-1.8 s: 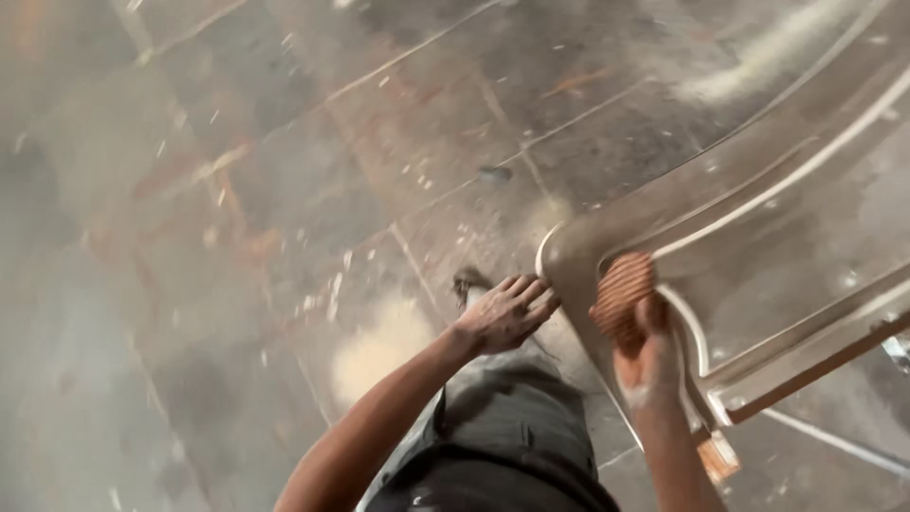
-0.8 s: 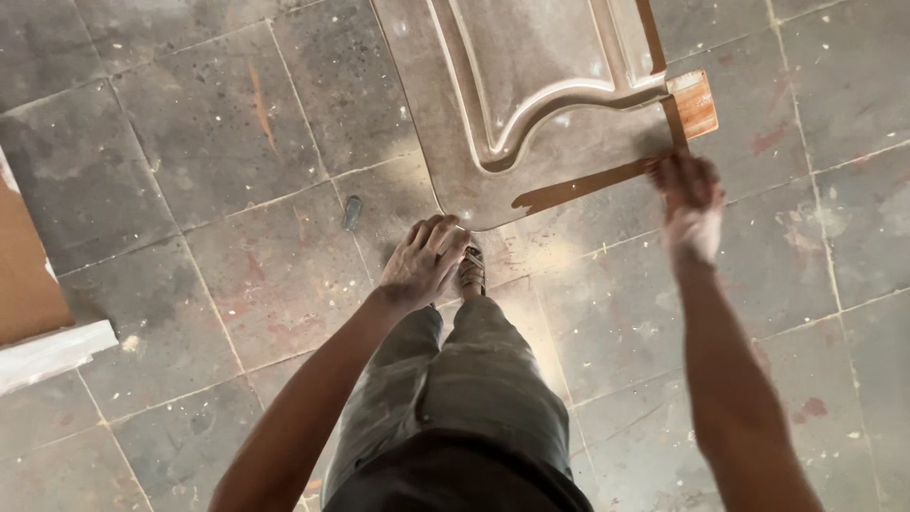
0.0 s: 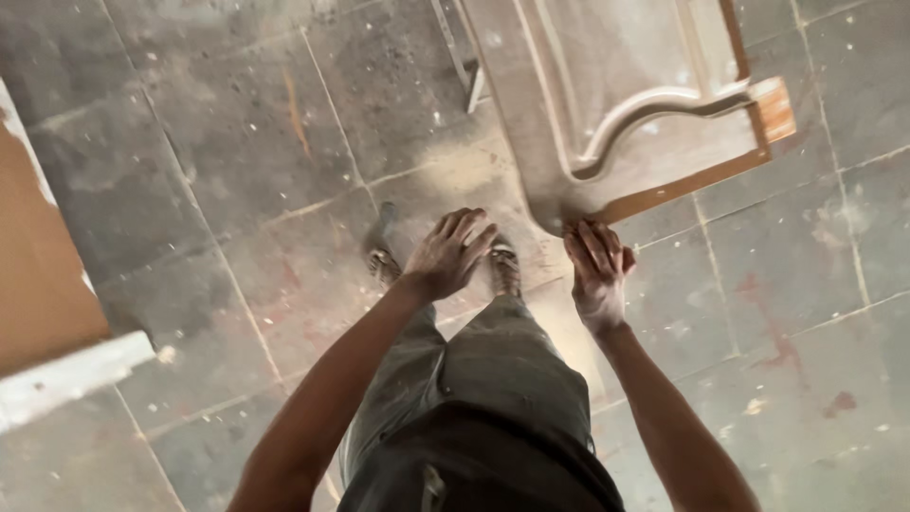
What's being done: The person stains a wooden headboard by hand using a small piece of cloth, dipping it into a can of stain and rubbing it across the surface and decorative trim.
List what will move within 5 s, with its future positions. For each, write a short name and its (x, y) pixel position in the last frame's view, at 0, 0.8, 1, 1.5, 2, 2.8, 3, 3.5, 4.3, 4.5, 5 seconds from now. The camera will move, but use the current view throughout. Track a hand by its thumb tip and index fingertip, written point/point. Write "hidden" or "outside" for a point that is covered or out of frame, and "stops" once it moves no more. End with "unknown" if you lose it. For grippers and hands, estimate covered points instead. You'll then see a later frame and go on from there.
small brown stain-soaked cloth: (594, 239) (537, 234) (529, 222) (520, 203) (499, 164) outside outside outside outside outside outside
left hand: (480, 256)/(494, 228) (376, 274)/(406, 278) (353, 142)/(381, 135) (282, 34)/(303, 35) outside outside outside outside outside outside outside
right hand: (576, 254)/(566, 238) (512, 217)/(515, 205) (509, 209)/(509, 200) (507, 191)/(514, 180) (490, 141)/(500, 138) outside outside outside outside outside outside

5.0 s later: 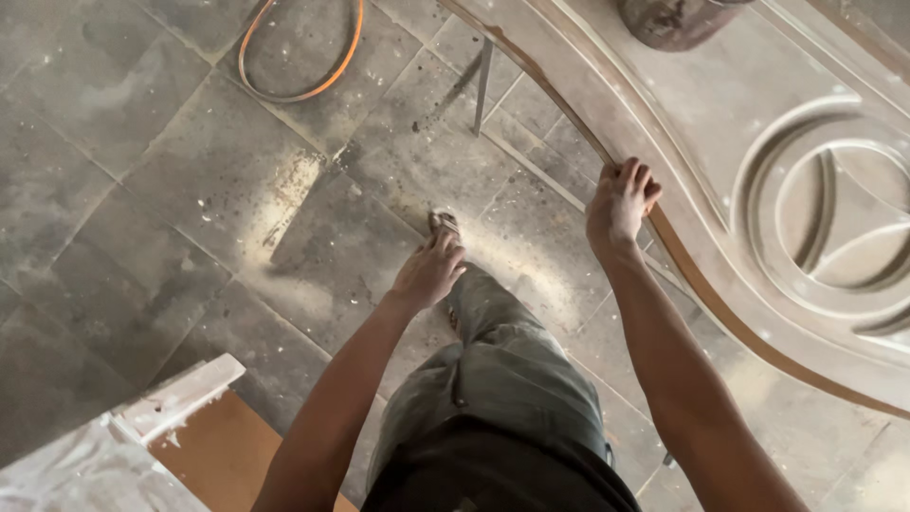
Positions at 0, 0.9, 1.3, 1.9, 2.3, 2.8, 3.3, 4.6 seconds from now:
small brown stain-soaked cloth: (634, 185) outside outside outside outside outside outside outside
left hand: (465, 269)/(460, 253) (343, 106)/(346, 93) (280, 28)/(287, 16) outside outside outside outside outside
right hand: (612, 183)/(615, 177) (402, 7)/outside outside outside outside outside outside outside

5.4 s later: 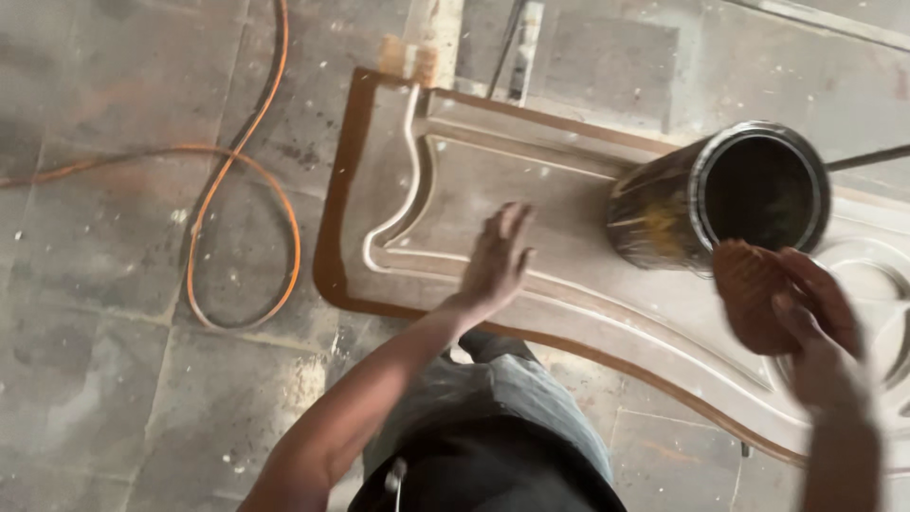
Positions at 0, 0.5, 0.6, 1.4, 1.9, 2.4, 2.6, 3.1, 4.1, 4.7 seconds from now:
small brown stain-soaked cloth: (754, 296) (445, 180) (438, 160) (438, 145) (430, 130) (437, 95) (433, 153) (416, 222) (385, 252) (485, 282)
left hand: (535, 251)/(529, 204) (411, 247)/(399, 214) (412, 248)/(402, 216) (341, 234)/(326, 209) (374, 240)/(359, 218) (372, 247)/(356, 224) (370, 258)/(352, 235) (348, 269)/(333, 249) (321, 272)/(308, 251) (359, 267)/(356, 247)
right hand: (764, 299)/(769, 251) (444, 194)/(418, 191) (441, 166)/(418, 161) (430, 157)/(414, 147) (436, 146)/(415, 127) (461, 114)/(445, 93) (446, 194)/(435, 167) (427, 248)/(421, 223) (371, 290)/(358, 254) (463, 289)/(454, 273)

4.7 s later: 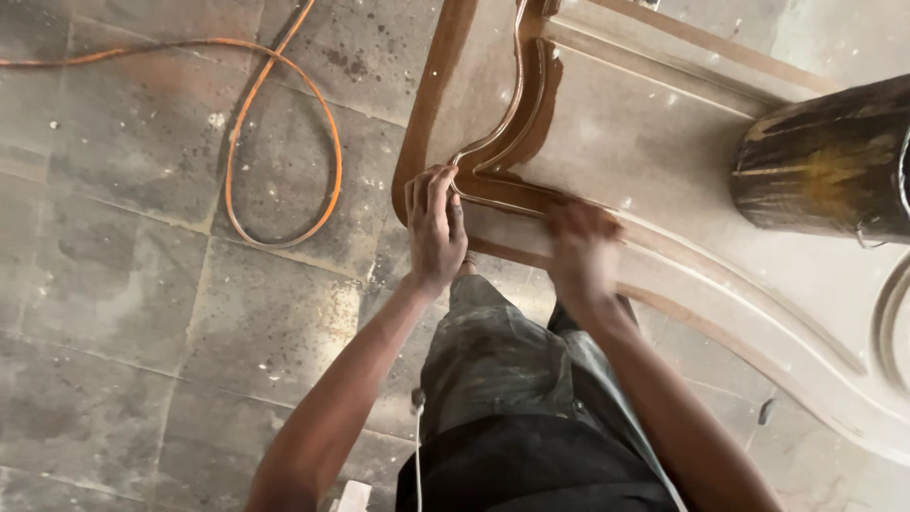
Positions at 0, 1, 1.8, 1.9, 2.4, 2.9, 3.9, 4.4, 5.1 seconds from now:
small brown stain-soaked cloth: (586, 223) (597, 223) (863, 385) (835, 364) (809, 345) (847, 374) (670, 274) (473, 192) (464, 163)
left hand: (455, 190)/(454, 166) (540, 216)/(547, 201) (717, 313)/(733, 300) (721, 316)/(737, 304) (727, 309)/(750, 290) (731, 319)/(754, 302) (529, 252)/(534, 229) (414, 197)/(412, 170) (397, 169)/(383, 143)
right hand: (558, 228)/(549, 210) (572, 244)/(574, 219) (838, 387)/(851, 360) (815, 375)/(830, 339) (805, 361)/(795, 323) (820, 367)/(837, 353) (653, 303)/(640, 252) (465, 224)/(448, 189) (478, 190)/(446, 155)

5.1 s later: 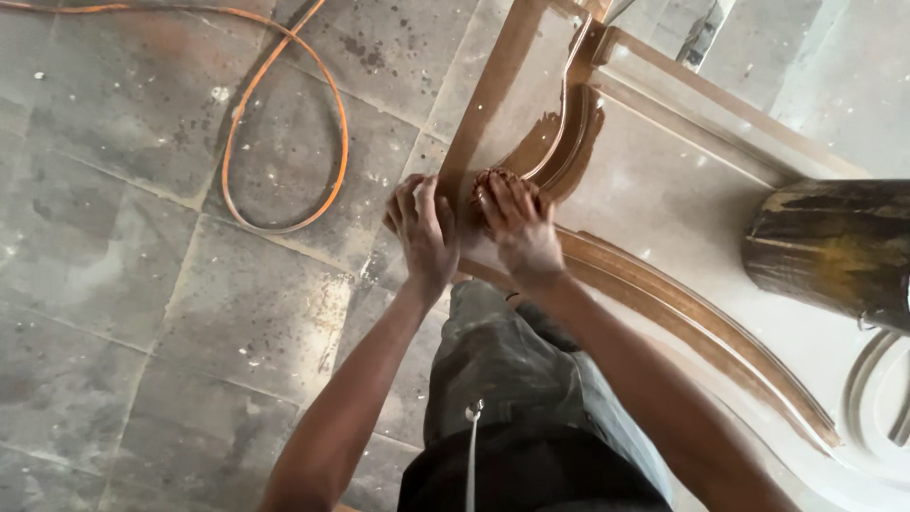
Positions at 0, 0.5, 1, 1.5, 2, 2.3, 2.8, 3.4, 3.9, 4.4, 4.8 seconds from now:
small brown stain-soaked cloth: (503, 196) (586, 2) (474, 205) (508, 113) (571, 291) (719, 368) (787, 448) (547, 247) (683, 301) (820, 425) outside
left hand: (446, 202)/(437, 176) (430, 185)/(421, 165) (415, 181)/(416, 172) (385, 174)/(418, 154) (450, 188)/(450, 172) (559, 261)/(548, 232) (615, 357)/(602, 320) (555, 284)/(542, 248) (574, 222)/(567, 193) (747, 282)/(734, 248) (853, 263)/(834, 215)
right hand: (513, 224)/(487, 187) outside (505, 240)/(459, 228) (493, 141)/(484, 94) (549, 314)/(552, 266) (693, 389)/(721, 350) (760, 439)/(807, 433) (529, 279)/(530, 239) (666, 323)/(667, 278) (801, 451)/(813, 405) outside

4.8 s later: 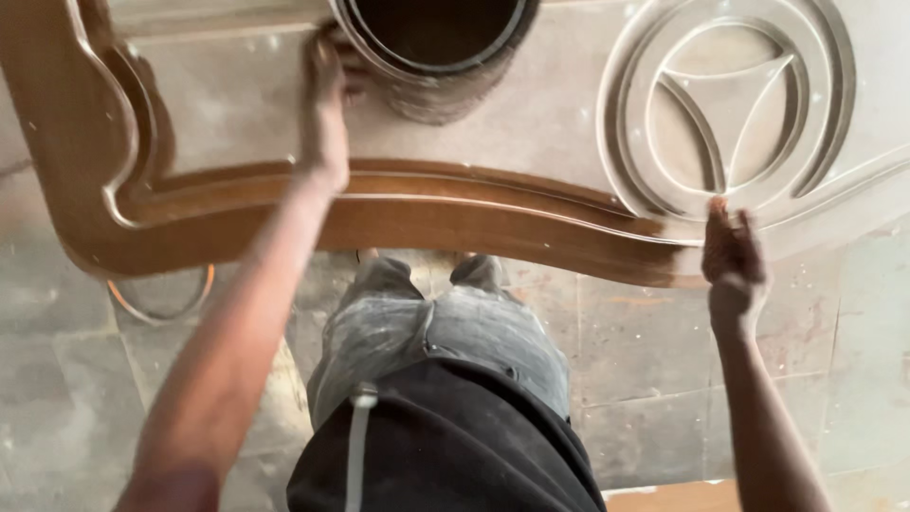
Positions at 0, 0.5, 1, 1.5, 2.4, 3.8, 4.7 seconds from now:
small brown stain-soaked cloth: (731, 239) outside outside outside (685, 159) (639, 43) outside
left hand: (326, 54)/(331, 14) (360, 73)/(337, 14) (336, 122)/(325, 94) (395, 126)/(394, 101) (542, 165)/(563, 155) (576, 116)/(566, 97) (584, 119)/(567, 110)
right hand: (722, 246)/(747, 208) (586, 2)/outside (444, 3)/(444, 2) (488, 47)/(480, 15) (639, 194)/(624, 179) (639, 62)/(621, 67) (686, 0)/outside

